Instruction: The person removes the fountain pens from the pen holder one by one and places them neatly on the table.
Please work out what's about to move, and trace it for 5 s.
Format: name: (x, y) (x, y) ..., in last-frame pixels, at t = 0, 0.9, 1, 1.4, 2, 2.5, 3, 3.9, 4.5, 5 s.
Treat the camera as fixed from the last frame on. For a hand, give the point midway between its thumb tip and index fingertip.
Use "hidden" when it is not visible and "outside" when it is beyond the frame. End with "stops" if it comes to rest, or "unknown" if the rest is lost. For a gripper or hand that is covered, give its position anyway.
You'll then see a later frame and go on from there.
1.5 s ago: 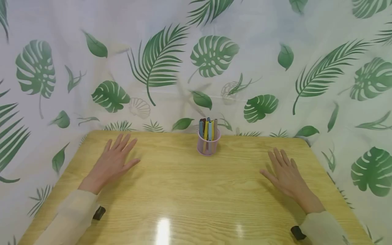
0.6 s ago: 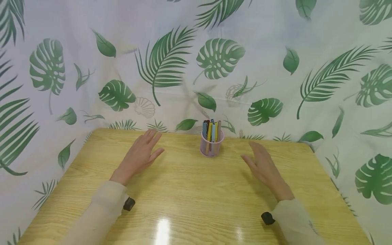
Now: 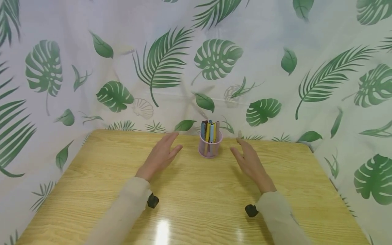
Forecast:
pink mesh pen holder: (210, 145) (210, 145) (210, 145) (210, 147) (210, 148) (208, 151) (206, 154) (202, 159) (196, 167) (189, 175)
taupe fountain pen: (217, 133) (217, 133) (217, 133) (217, 134) (217, 135) (216, 139) (215, 142) (211, 147) (205, 153) (199, 161)
light blue fountain pen: (212, 137) (212, 137) (212, 137) (212, 137) (211, 138) (209, 142) (208, 145) (204, 150) (198, 158) (191, 165)
yellow fountain pen: (208, 135) (208, 135) (208, 135) (208, 136) (207, 137) (206, 140) (204, 143) (200, 147) (193, 155) (186, 163)
left hand: (188, 137) (204, 131) (206, 131) (209, 131) (208, 132) (206, 134) (205, 136) (201, 140) (196, 146) (189, 153)
right hand: (237, 140) (229, 134) (229, 133) (226, 134) (224, 134) (223, 139) (222, 141) (218, 145) (212, 151) (206, 157)

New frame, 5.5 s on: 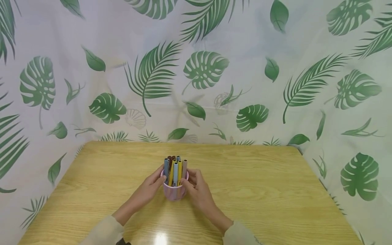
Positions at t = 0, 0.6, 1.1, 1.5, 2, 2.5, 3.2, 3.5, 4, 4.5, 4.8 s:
taupe fountain pen: (184, 172) (182, 173) (182, 173) (181, 176) (182, 176) (184, 171) (198, 160) (212, 159) (230, 161) (232, 165) (229, 168)
right hand: (191, 170) (189, 170) (189, 166) (187, 163) (188, 164) (193, 158) (211, 146) (226, 143) (242, 144) (243, 148) (239, 149)

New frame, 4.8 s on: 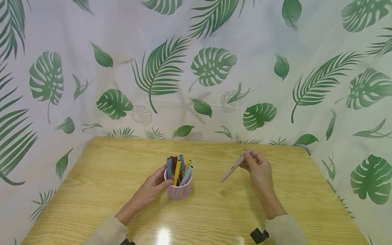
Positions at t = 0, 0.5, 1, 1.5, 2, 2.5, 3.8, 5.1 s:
taupe fountain pen: (235, 167) (225, 172) (214, 179) (206, 185) (205, 191) (204, 196) (192, 197) (192, 197)
right hand: (246, 148) (235, 153) (222, 158) (214, 163) (213, 168) (211, 171) (211, 173) (196, 165)

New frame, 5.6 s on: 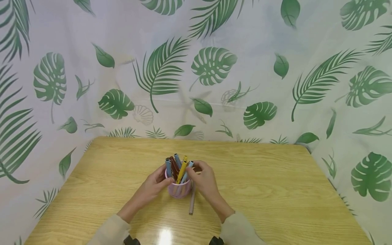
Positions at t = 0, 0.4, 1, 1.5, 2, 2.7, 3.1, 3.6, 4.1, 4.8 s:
light blue fountain pen: (186, 175) (188, 171) (211, 158) (227, 158) (233, 160) (238, 167) (238, 172) (229, 178) (223, 181) (216, 187)
right hand: (194, 163) (198, 156) (223, 144) (238, 144) (244, 144) (247, 151) (246, 156) (236, 160) (230, 162) (223, 165)

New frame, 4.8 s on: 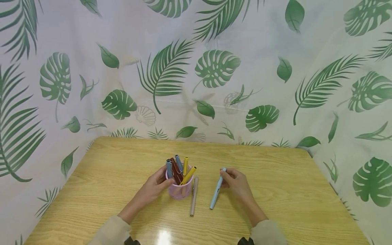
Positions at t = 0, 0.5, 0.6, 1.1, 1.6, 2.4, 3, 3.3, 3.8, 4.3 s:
light blue fountain pen: (217, 189) (213, 191) (212, 191) (208, 193) (206, 196) (202, 197) stops
right hand: (224, 167) (220, 168) (219, 168) (215, 170) (213, 172) (212, 174) (206, 170) (201, 168) (197, 167) (198, 164)

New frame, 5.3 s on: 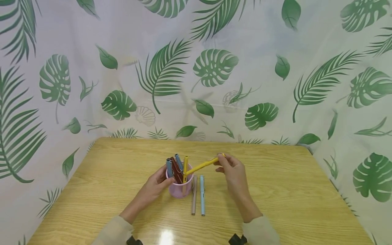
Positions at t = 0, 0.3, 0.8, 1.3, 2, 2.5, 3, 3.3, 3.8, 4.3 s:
yellow fountain pen: (205, 165) (209, 163) (234, 165) (243, 168) (245, 174) (237, 181) (229, 186) (226, 187) (221, 190) (218, 191)
right hand: (221, 153) (226, 152) (244, 149) (252, 149) (253, 157) (243, 161) (235, 164) (231, 166) (228, 166) (224, 167)

